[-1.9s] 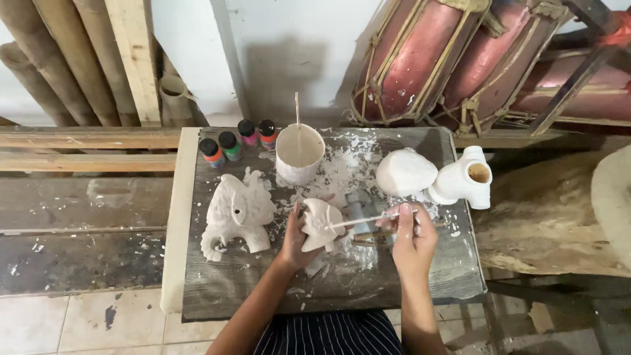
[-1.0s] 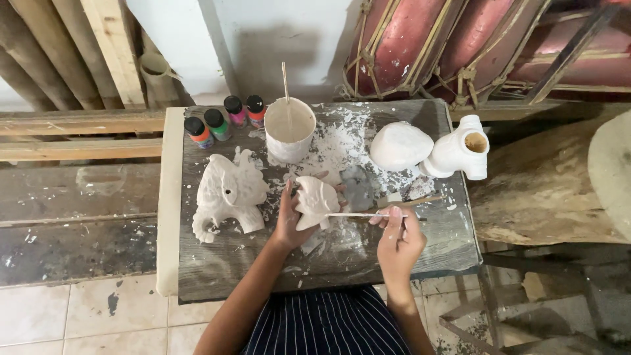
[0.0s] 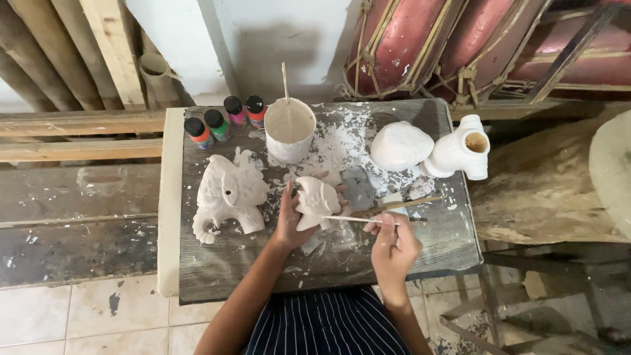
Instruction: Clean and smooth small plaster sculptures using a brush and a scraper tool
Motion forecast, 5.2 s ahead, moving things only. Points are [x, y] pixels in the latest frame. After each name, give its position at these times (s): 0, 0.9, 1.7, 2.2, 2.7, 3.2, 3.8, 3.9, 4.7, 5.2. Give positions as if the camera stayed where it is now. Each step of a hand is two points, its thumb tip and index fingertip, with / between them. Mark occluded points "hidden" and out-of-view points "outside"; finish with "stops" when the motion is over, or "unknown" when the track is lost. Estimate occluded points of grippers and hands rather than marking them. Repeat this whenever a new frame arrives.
thin white-coated brush: [361, 220] [347, 224] [346, 222] [351, 223] [367, 223] [359, 224] [350, 220] [352, 219] [348, 214] [351, 212]
left hand: [291, 176]/[323, 172] [290, 184]/[327, 176] [289, 184]/[327, 175] [307, 202]/[317, 182] [292, 184]/[328, 177] [292, 182]/[331, 177] [294, 179]/[325, 176] [291, 180]/[325, 173] [294, 178]/[324, 174] [290, 185]/[320, 176]
right hand: [388, 215]/[373, 223] [370, 221]/[359, 223] [367, 222]/[356, 222] [375, 224]/[366, 221] [391, 226]/[381, 223] [381, 226]/[373, 222] [374, 216]/[359, 223] [381, 215]/[363, 222] [372, 208]/[357, 216] [376, 207]/[362, 214]

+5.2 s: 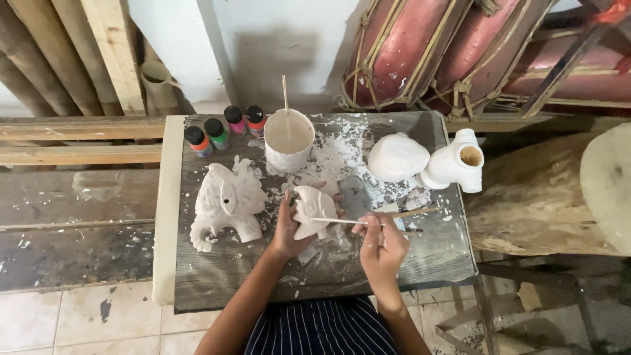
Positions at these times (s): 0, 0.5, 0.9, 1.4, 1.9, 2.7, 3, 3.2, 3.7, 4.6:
thin white-coated brush: [348, 221] [347, 217] [344, 207] [352, 201] [362, 220] [355, 202] [360, 216] [357, 204] [360, 184] hidden
right hand: [372, 216]/[358, 223] [373, 210]/[357, 219] [370, 202]/[355, 209] [379, 198]/[362, 205] [389, 216]/[371, 226] [381, 199]/[365, 204] [386, 212]/[369, 218] [383, 203]/[367, 209] [394, 188]/[377, 185] [281, 130]/[280, 128]

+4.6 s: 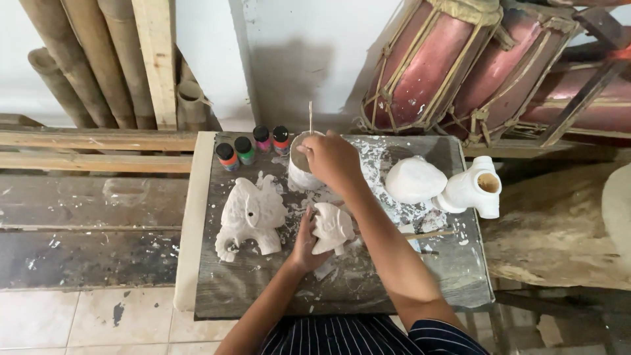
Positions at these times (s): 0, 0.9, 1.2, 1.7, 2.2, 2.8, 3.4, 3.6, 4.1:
thin white-coated brush: hidden [378, 221] [372, 214] [377, 235] [376, 234] [373, 228] [372, 229] [374, 233] [373, 240]
right hand: [306, 152]/[304, 149] [408, 216]/[393, 222] [399, 210]/[383, 214] [402, 227]/[389, 235] [402, 229]/[388, 237] [399, 225]/[384, 230] [400, 227]/[385, 232] [401, 230]/[387, 234] [397, 231]/[384, 238]

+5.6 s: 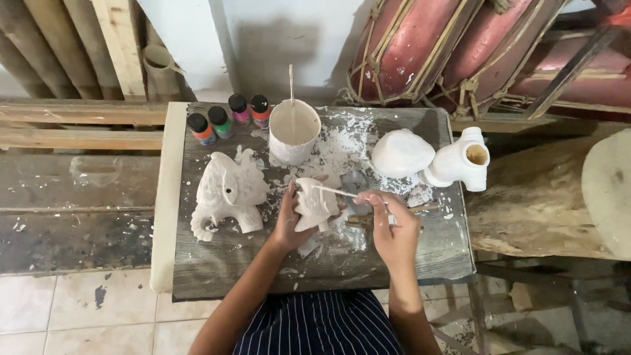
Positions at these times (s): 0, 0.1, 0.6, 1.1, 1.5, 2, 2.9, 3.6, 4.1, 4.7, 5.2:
thin white-coated brush: [351, 195] [351, 204] [351, 194] [349, 191] [349, 214] [347, 210] [345, 198] [345, 210] [342, 204] [338, 206] [344, 212]
right hand: [375, 194]/[361, 197] [378, 199]/[363, 203] [378, 193]/[362, 197] [377, 191]/[361, 194] [375, 203]/[361, 210] [371, 202]/[358, 209] [363, 209]/[353, 200] [367, 201]/[353, 209] [368, 199]/[351, 203] [359, 202]/[346, 207] [363, 205]/[350, 212]

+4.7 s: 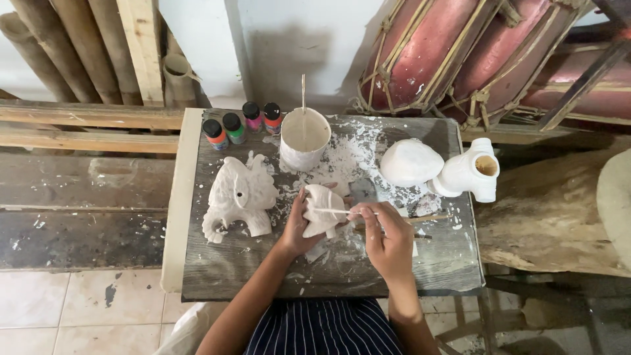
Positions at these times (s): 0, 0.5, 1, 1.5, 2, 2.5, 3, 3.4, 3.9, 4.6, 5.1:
thin white-coated brush: [346, 212] [352, 217] [351, 211] [352, 214] [358, 214] [355, 213] [359, 215] [360, 215] [361, 213] [368, 213] [361, 213]
right hand: [368, 209]/[354, 213] [372, 211]/[358, 218] [372, 216]/[359, 209] [373, 207]/[358, 213] [383, 209]/[367, 215] [377, 215]/[365, 211] [382, 217]/[368, 213] [383, 218]/[371, 213] [384, 216]/[371, 212] [391, 216]/[376, 213] [383, 215]/[372, 210]

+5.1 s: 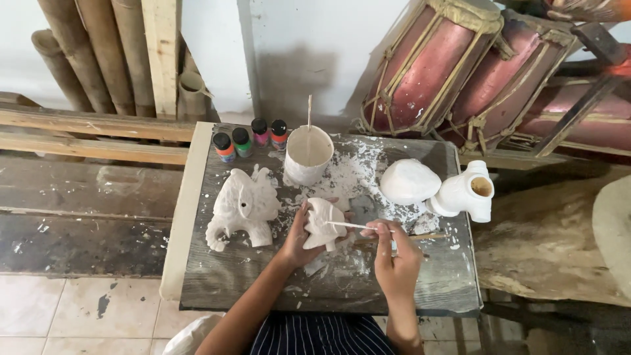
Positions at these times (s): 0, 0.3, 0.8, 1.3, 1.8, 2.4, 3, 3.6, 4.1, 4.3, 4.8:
right hand: [380, 229]/[369, 224] [387, 225]/[372, 224] [379, 222]/[363, 224] [373, 221]/[358, 227] [380, 223]/[362, 227] [378, 225]/[362, 232] [376, 227]/[359, 232] [388, 228]/[370, 234] [395, 214]/[379, 220] [391, 214]/[373, 222] [397, 211]/[381, 217]

